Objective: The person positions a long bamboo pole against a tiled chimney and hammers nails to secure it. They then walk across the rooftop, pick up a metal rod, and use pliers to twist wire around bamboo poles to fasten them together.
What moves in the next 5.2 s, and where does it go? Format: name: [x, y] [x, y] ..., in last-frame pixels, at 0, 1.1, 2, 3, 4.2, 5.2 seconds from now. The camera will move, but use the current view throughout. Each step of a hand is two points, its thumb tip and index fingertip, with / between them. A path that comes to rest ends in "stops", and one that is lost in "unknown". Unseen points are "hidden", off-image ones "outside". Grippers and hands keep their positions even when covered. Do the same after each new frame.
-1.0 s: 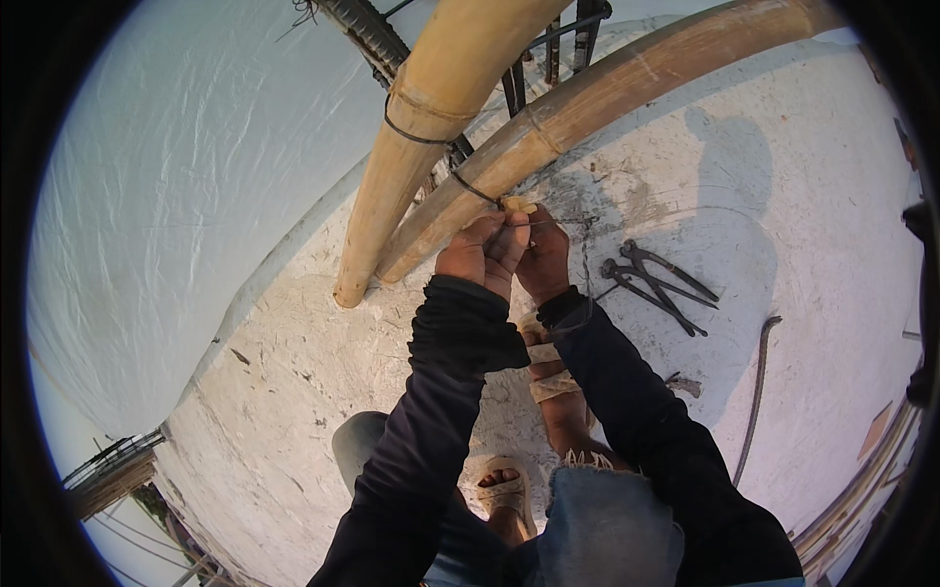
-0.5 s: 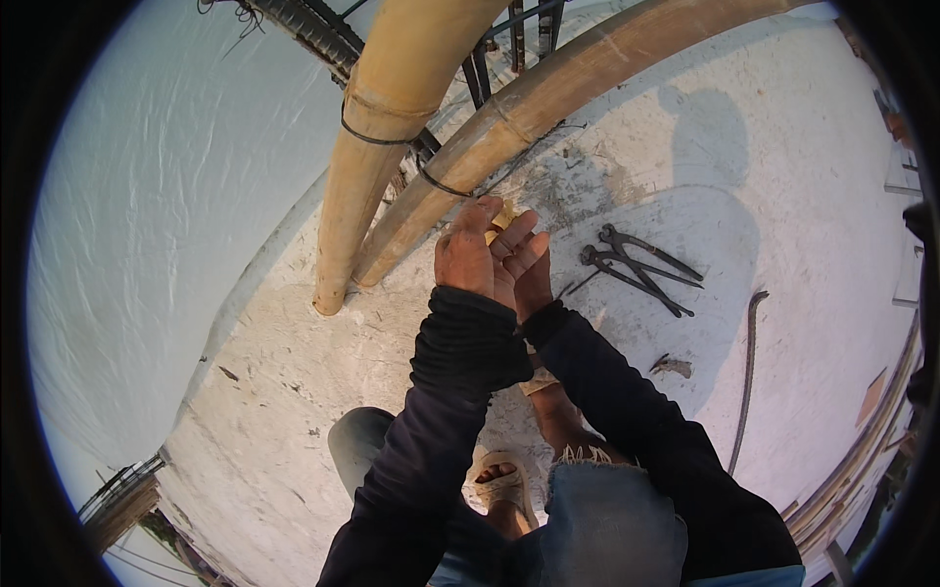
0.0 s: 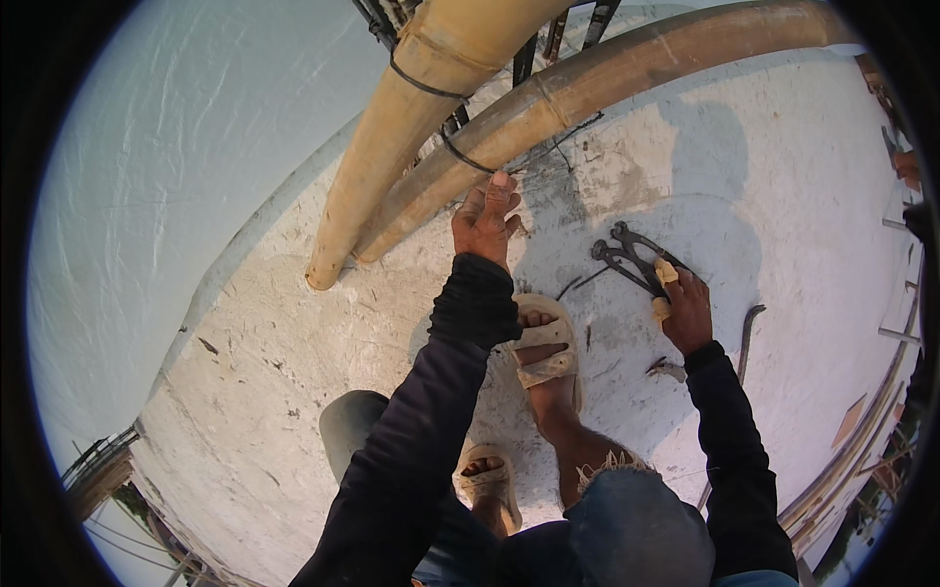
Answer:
long dark steel pincers: [646, 276] [566, 257] [555, 233] [543, 271] [518, 279] [586, 198]
left hand: [501, 176]/[501, 178] [542, 232]/[546, 242] [560, 213]/[566, 221] [532, 210]/[527, 215] [501, 214]/[499, 213] [521, 279]/[528, 247]
right hand: [668, 300]/[667, 268] [596, 313]/[589, 286] [594, 282]/[582, 250] [565, 302]/[538, 309] [535, 329]/[513, 319] [659, 232]/[647, 235]

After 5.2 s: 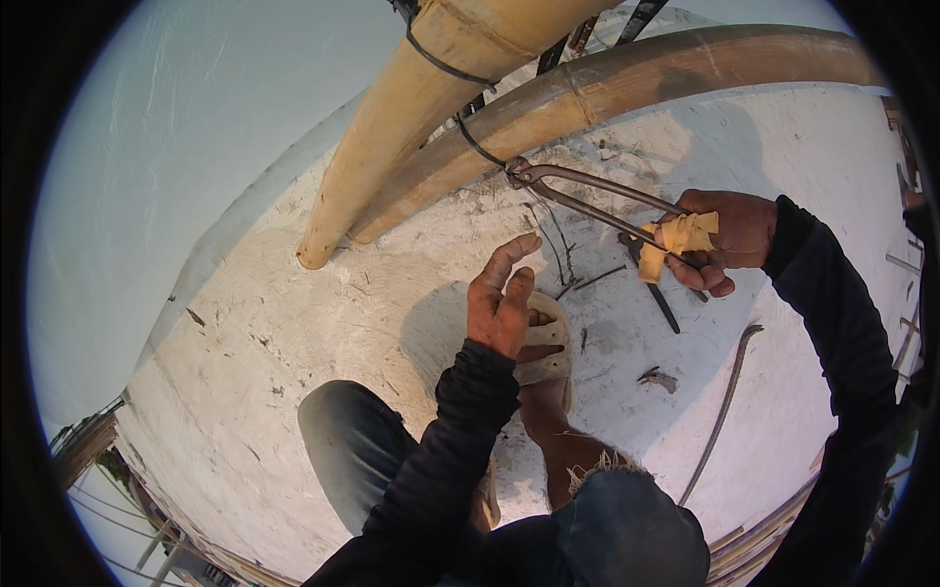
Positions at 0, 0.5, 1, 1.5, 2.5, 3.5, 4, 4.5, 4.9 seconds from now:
long dark steel pincers: [605, 205] [575, 244] [543, 252] [571, 311] [567, 303] [579, 294] [599, 262] [568, 275] [600, 261]
twisted dark tie wire: [517, 176] [526, 194] [514, 198] [522, 194] [526, 199] [538, 219] [542, 202] [520, 242] [561, 213]
left hand: [522, 277]/[533, 245] [544, 298]/[557, 277] [500, 309]/[521, 296] [510, 305]/[530, 291] [513, 304]/[528, 286] [506, 211]/[545, 201] [517, 191]/[538, 187] [504, 213]/[518, 212] [539, 189]/[540, 183]
right hand: [673, 247]/[660, 248] [611, 299]/[592, 294] [560, 323]/[549, 310] [586, 382]/[577, 356] [569, 368]/[568, 350] [586, 356]/[587, 339] [602, 330]/[604, 300] [593, 320]/[600, 306] [593, 335]/[588, 326]

